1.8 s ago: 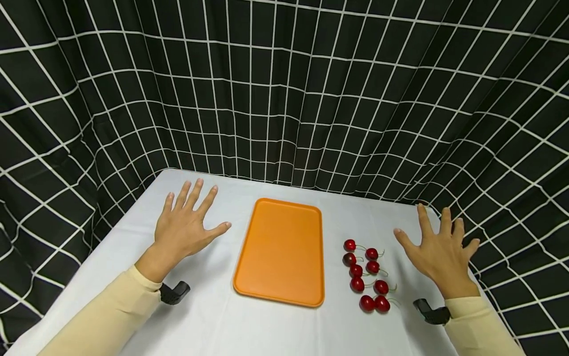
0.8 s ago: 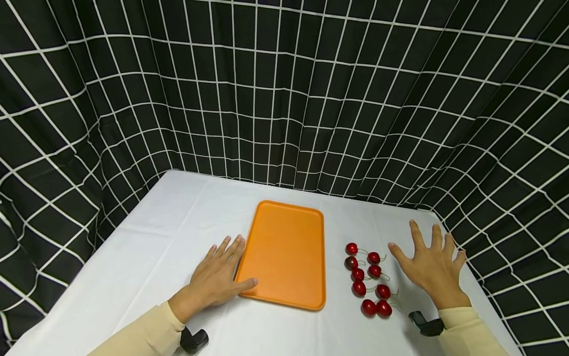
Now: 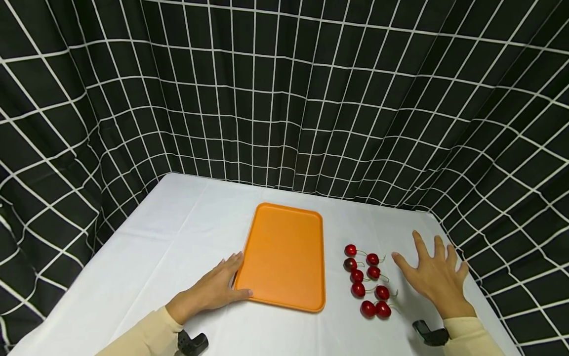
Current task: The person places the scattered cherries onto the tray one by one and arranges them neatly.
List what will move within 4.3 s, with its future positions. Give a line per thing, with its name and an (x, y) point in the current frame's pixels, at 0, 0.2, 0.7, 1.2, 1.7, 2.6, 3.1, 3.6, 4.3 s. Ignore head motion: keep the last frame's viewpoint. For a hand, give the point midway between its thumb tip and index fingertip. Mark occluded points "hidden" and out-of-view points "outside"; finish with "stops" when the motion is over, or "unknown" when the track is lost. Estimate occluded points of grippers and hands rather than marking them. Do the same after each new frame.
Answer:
red cherry: (383, 310) (383, 310) (383, 310) (383, 310) (384, 308) (387, 276) (361, 231) (334, 197) (292, 181)
right hand: (412, 244) (412, 245) (414, 259) (402, 302) (399, 308) (404, 277) (379, 231) (350, 201) (305, 185)

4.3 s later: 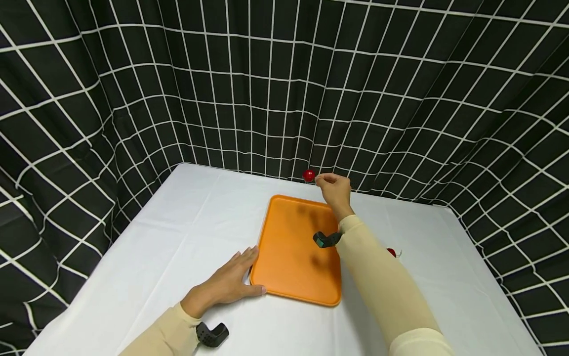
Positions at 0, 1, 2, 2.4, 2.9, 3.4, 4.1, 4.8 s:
red cherry: (309, 175) (281, 197) stops
right hand: (322, 179) (294, 198) (292, 200) (303, 196) (334, 181) (414, 214) (435, 282) (399, 301)

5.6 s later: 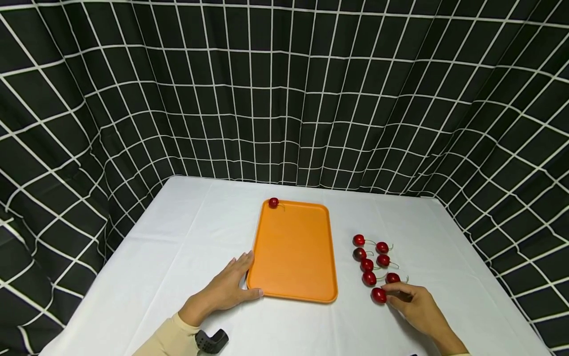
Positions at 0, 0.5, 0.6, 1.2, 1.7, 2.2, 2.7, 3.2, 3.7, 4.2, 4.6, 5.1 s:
red cherry: (379, 296) (381, 289) (382, 282) (365, 250) (338, 222) (314, 209) (293, 202) (281, 204) (273, 208) (271, 211) stops
right hand: (390, 295) (393, 289) (395, 284) (380, 253) (352, 225) (327, 211) (304, 205) (291, 207) (284, 210) stops

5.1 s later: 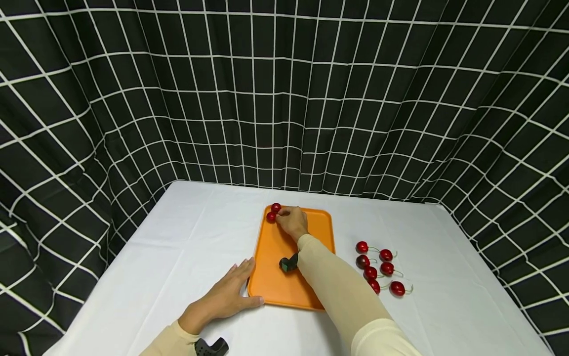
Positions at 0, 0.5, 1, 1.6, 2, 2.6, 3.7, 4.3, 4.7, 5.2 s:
red cherry: (397, 289) (397, 289) (397, 289) (397, 289) (397, 289) (397, 289) (397, 289) (400, 289) (400, 289) (412, 267)
right hand: (282, 217) (282, 216) (282, 218) (290, 206) (319, 195) (391, 212) (413, 286) (412, 292) (412, 297) (424, 274)

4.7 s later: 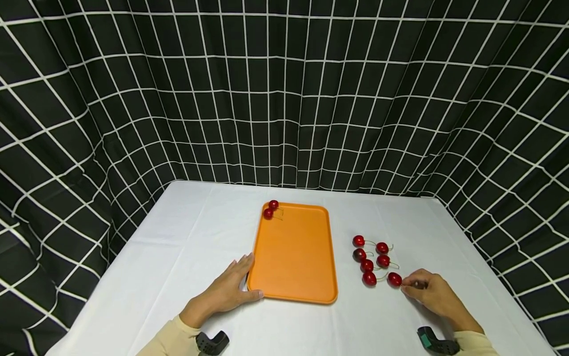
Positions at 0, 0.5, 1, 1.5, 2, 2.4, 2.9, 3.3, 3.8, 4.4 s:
red cherry: (394, 280) (405, 258) (380, 215) (338, 199) (308, 199) (282, 204) (272, 211) (270, 221) stops
right hand: (407, 288) (418, 265) (392, 223) (352, 206) (323, 205) (296, 208) (285, 215) (283, 224) stops

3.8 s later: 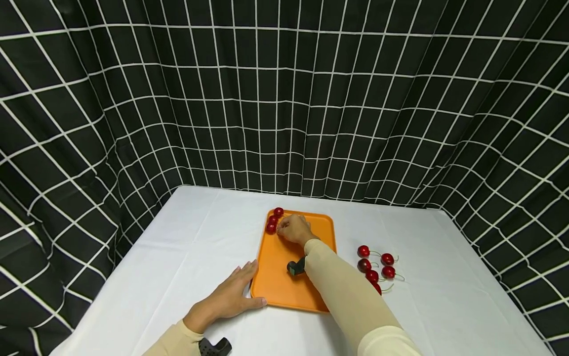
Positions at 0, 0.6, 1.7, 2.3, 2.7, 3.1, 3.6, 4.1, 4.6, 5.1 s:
right hand: (283, 232) (283, 230) (334, 205) (381, 237) (392, 270) (390, 287) (389, 291) stops

